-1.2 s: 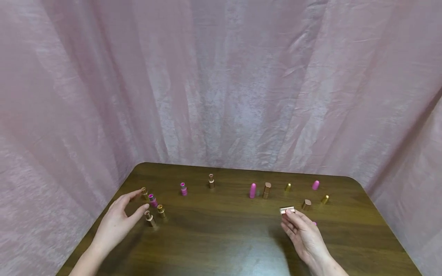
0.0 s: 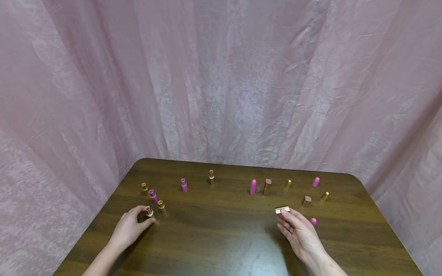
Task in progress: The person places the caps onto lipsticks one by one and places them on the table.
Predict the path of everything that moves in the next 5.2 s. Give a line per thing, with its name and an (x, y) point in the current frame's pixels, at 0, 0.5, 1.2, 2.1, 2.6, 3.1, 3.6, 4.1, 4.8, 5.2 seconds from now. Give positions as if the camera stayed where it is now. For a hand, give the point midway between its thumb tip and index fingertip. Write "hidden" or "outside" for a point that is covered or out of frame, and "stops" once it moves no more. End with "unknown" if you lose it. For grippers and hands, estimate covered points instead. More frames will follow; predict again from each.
rose-gold lipstick cap: (282, 210) (282, 210) (283, 209) (279, 208) (271, 208) (261, 208) (255, 209) (253, 211) (248, 212) (246, 206)
rose-gold lipstick tube: (150, 215) (148, 213) (187, 203) (220, 207) (234, 207) (241, 209) (241, 210) (240, 212) (238, 213) (238, 209)
left hand: (151, 214) (150, 214) (184, 209) (217, 209) (231, 208) (238, 210) (240, 212) (241, 213) (240, 214) (239, 208)
right hand: (280, 208) (280, 209) (281, 208) (276, 208) (269, 208) (259, 208) (254, 209) (251, 209) (249, 209) (254, 206)

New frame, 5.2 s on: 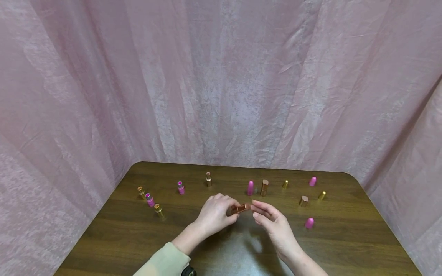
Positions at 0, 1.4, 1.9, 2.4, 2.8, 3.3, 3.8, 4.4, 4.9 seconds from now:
rose-gold lipstick cap: (243, 208) (239, 185) stops
rose-gold lipstick tube: (235, 211) (239, 192) stops
pink lipstick cap: (309, 222) (309, 222) (309, 222) (309, 222) (309, 222) (310, 223) (310, 222) (307, 219) (302, 217)
left hand: (237, 210) (237, 191) (230, 191) (223, 206) (222, 218) (222, 227) (220, 228) (204, 211) (157, 189)
right hand: (251, 207) (265, 224) (278, 218) (301, 215) (307, 220) (305, 223) (304, 222) (301, 217) (296, 215)

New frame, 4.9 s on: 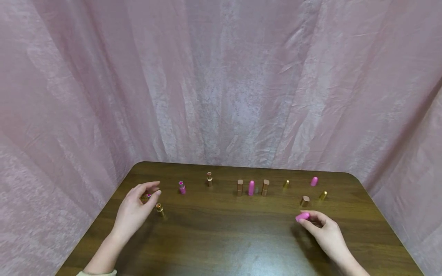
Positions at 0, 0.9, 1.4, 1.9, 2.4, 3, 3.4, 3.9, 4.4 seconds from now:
pink lipstick cap: (303, 217) (295, 218) (293, 219) (293, 218) (292, 215) (293, 212) (290, 210) (281, 209) (275, 208)
pink lipstick tube: (148, 195) (151, 199) (150, 199) (145, 197) (160, 191) (193, 200) (204, 200) (219, 204) (228, 206)
left hand: (159, 188) (150, 200) (152, 201) (147, 198) (160, 194) (191, 203) (203, 202) (217, 206) (225, 208)
right hand: (297, 215) (290, 218) (287, 218) (287, 216) (286, 213) (286, 209) (284, 208) (276, 208) (271, 207)

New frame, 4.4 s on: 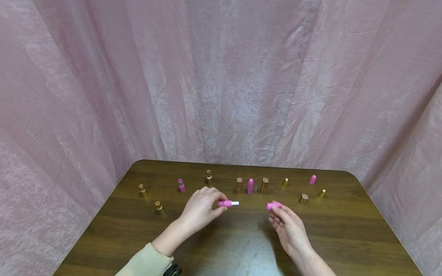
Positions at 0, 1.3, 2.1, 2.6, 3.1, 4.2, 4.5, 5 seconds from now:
pink lipstick cap: (274, 205) (258, 208) (254, 211) (253, 211) (253, 213) (230, 191) (228, 185) (227, 184)
pink lipstick tube: (227, 203) (241, 208) (240, 209) (241, 210) (240, 211) (229, 197) (227, 191) (227, 190)
left hand: (225, 205) (238, 209) (240, 210) (240, 210) (241, 213) (227, 197) (226, 191) (225, 189)
right hand: (270, 205) (254, 206) (250, 208) (249, 209) (248, 211) (262, 213) (270, 215) (271, 217)

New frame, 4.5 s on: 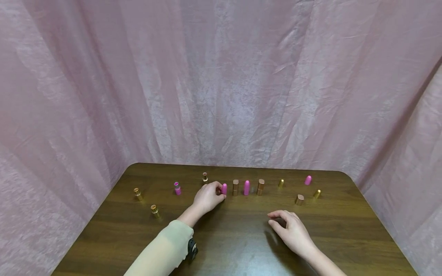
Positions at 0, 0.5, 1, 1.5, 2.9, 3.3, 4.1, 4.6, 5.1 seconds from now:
gold lipstick cap: (317, 194) (317, 194) (317, 194) (317, 194) (318, 193) (318, 192) (313, 190) (297, 200) (291, 209)
left hand: (222, 193) (221, 191) (217, 192) (217, 197) (265, 232) (265, 234) (254, 230) (236, 226) (204, 210)
right hand: (266, 217) (267, 218) (280, 217) (308, 211) (316, 193) (315, 192) (309, 188) (293, 200) (287, 208)

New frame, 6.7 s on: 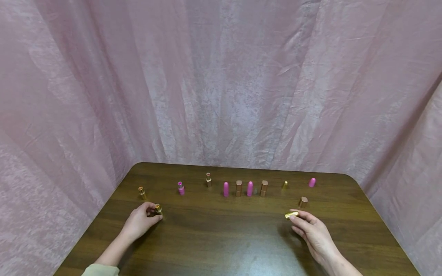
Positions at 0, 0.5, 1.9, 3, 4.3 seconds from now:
gold lipstick cap: (291, 215) (291, 215) (286, 214) (277, 208) (255, 209)
gold lipstick tube: (159, 210) (159, 210) (201, 203) (230, 204) (243, 209)
left hand: (159, 212) (159, 212) (198, 206) (226, 205) (240, 210)
right hand: (287, 212) (286, 213) (282, 211) (273, 206) (255, 208)

